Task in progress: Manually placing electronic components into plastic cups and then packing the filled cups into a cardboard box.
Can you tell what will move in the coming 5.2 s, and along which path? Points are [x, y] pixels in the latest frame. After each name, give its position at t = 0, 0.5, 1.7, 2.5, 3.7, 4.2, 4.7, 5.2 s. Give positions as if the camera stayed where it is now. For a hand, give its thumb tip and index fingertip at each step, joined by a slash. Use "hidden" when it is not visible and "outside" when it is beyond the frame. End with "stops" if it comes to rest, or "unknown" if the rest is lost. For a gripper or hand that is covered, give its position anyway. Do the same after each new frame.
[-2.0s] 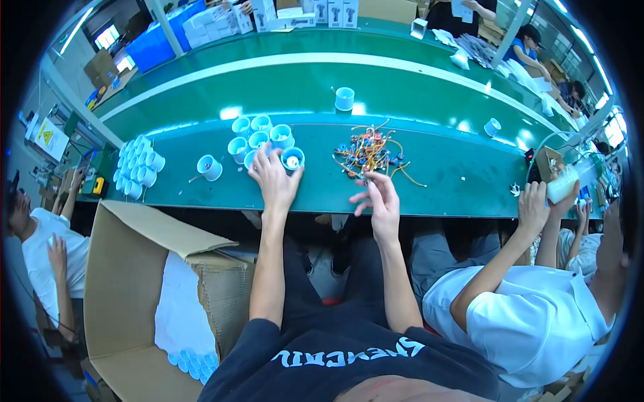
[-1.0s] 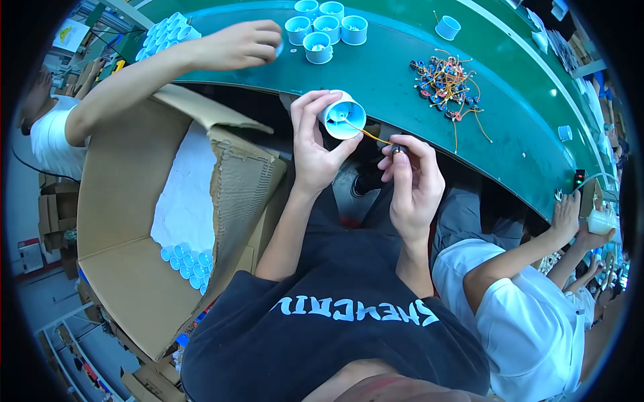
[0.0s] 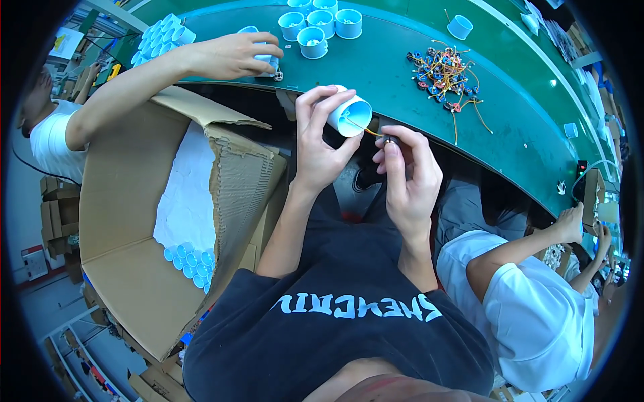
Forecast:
light blue plastic cup: [349, 114] [355, 120] [364, 70] stops
light blue plastic cup: [266, 63] [266, 63] [266, 63] [286, 68] [350, 114] [351, 120] [353, 122] [340, 126]
round component with orange wire: [388, 142] [388, 139] [403, 56] [389, 117] [404, 134] [371, 135] [366, 136] [362, 130]
left hand: [360, 134]/[350, 95] [364, 140]/[361, 104] [301, 75]/[292, 72] [307, 72]/[270, 55] [373, 125]/[327, 94] [369, 129]/[331, 101] [337, 137]/[328, 87] [310, 108]/[333, 84]
right hand: [390, 145]/[386, 130] [390, 143]/[386, 129] [395, 67]/[396, 54] [381, 118]/[379, 103] [392, 135]/[399, 122] [362, 139]/[376, 125] [358, 140]/[367, 125] [359, 138]/[367, 123]

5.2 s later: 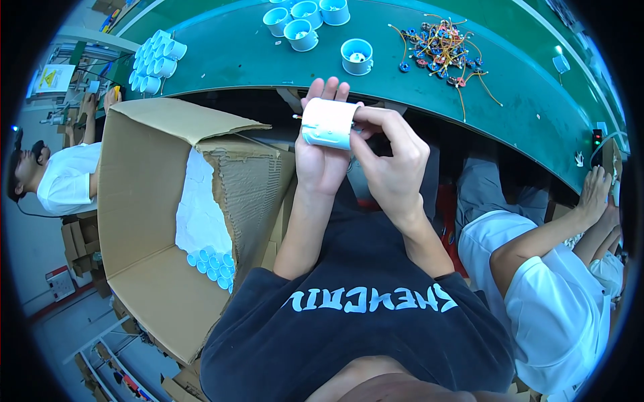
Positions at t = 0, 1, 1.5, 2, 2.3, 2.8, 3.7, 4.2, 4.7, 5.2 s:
light blue plastic cup: [328, 124] [336, 111] [345, 120] [330, 123] [327, 121] [331, 119] [364, 107] [292, 73] [211, 32] [211, 32]
round component with orange wire: [353, 123] [349, 112] [348, 119] [347, 127] [342, 124] [351, 118] [368, 106] [286, 71] [199, 28] [199, 28]
left hand: [299, 107]/[318, 79] [321, 88]/[341, 84] [329, 95]/[353, 100] [318, 100]/[344, 107] [311, 97]/[337, 104] [306, 97]/[338, 100] [329, 95]/[327, 108] [272, 64]/[264, 66] [205, 48]/[204, 59] [334, 113]/[342, 101]
right hand: [350, 133]/[355, 116] [353, 121]/[360, 112] [361, 128]/[369, 125] [347, 136]/[359, 129] [342, 135]/[355, 128] [353, 132]/[358, 125] [362, 128]/[369, 83] [295, 92]/[297, 39] [395, 100]/[414, 78] [340, 74]/[358, 37]

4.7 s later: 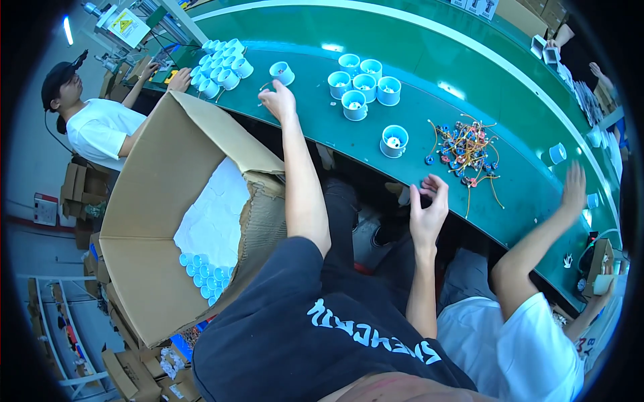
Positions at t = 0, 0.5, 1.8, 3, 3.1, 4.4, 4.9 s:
light blue plastic cup: [393, 141] [386, 142] [331, 176] [345, 183] [345, 181] [352, 178] [354, 183]
round component with orange wire: hidden hidden [370, 227] [362, 209] [361, 207] [369, 186] [369, 189]
left hand: [277, 84]/[272, 92] [363, 181]/[371, 173] [303, 165]/[317, 154] [330, 169]/[347, 160] [326, 168]/[346, 159] [349, 165]/[365, 154] [355, 169]/[370, 162]
right hand: [410, 184]/[429, 171] [377, 152]/[399, 127] [359, 205]/[363, 206] [355, 202]/[361, 201] [354, 201]/[360, 199] [366, 193]/[376, 183] [367, 194]/[377, 190]

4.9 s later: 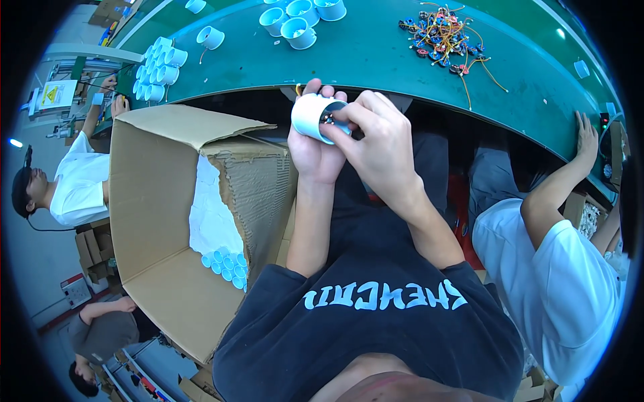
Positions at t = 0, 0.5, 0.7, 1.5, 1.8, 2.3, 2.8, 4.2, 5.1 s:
light blue plastic cup: [319, 119] [301, 132] [297, 135] [307, 121] [312, 126] [312, 121] [349, 120] [211, 53] [213, 51]
light blue plastic cup: [298, 33] [298, 33] [298, 33] [298, 33] [298, 33] [298, 33] [298, 33] [298, 33] [327, 104]
round component with orange wire: [328, 119] hidden hidden hidden hidden [305, 132] hidden hidden hidden
left hand: [304, 102]/[317, 85] [284, 122]/[297, 113] [279, 124]/[294, 115] [284, 106]/[310, 86] [268, 115]/[306, 95] [278, 116]/[296, 95] [291, 119]/[307, 98] [193, 57]/[193, 73] [321, 121]/[308, 95]
right hand: [329, 126]/[339, 116] [316, 142]/[322, 133] [313, 145]/[318, 133] [329, 134]/[330, 120] [329, 139]/[328, 129] [319, 142]/[317, 127] [316, 158]/[328, 109] [364, 94]/[371, 76] [435, 37]/[429, 36]

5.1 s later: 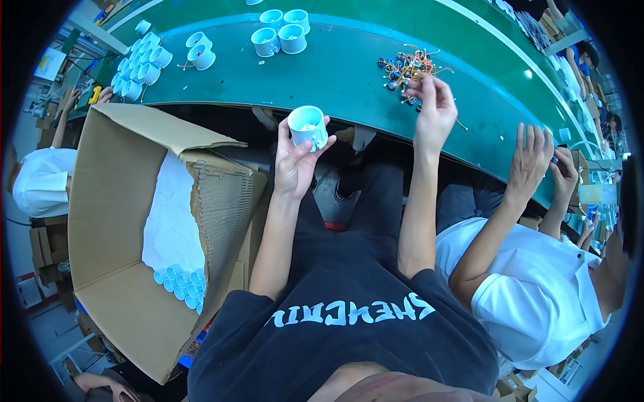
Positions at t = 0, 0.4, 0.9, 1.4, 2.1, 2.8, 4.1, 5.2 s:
light blue plastic cup: [308, 128] [307, 129] [303, 137] [308, 137] [305, 172] [306, 206] [300, 157] [303, 173]
round component with orange wire: hidden [401, 73] [330, 163] [332, 160] [313, 185] [337, 237] [312, 167] [309, 186]
left hand: [313, 141]/[302, 115] [283, 133]/[294, 114] [259, 134]/[284, 112] [261, 136]/[292, 114] [274, 182]/[301, 165] [299, 230]/[330, 214] [274, 145]/[312, 144] [281, 155]/[316, 157]
right hand: [424, 81]/[418, 78] [417, 77]/[408, 73] [339, 163]/[330, 153] [340, 163]/[332, 153] [312, 192]/[314, 181] [336, 242]/[342, 234] [314, 175]/[322, 164] [312, 193]/[316, 183]

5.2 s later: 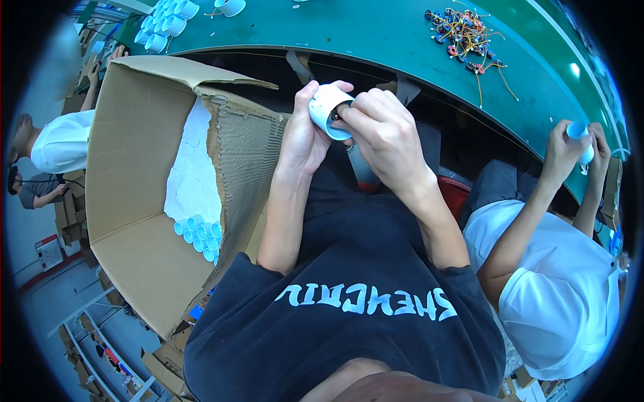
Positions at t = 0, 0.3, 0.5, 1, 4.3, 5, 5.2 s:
light blue plastic cup: [333, 112] [342, 106] [349, 101] [371, 108] outside stops
round component with orange wire: [336, 116] [348, 110] hidden hidden outside stops
round component with orange wire: hidden hidden hidden hidden hidden [366, 144] [384, 117]
left hand: [305, 81]/[348, 87] [298, 75]/[342, 75] [294, 71]/[328, 68] [303, 84]/[324, 87] [348, 113]/[333, 85] outside outside
right hand: [340, 125]/[345, 113] [343, 126]/[352, 106] [341, 122]/[364, 74] [349, 133]/[362, 83] [381, 95]/[382, 93] [356, 142]/[356, 138] [371, 119]/[370, 107]

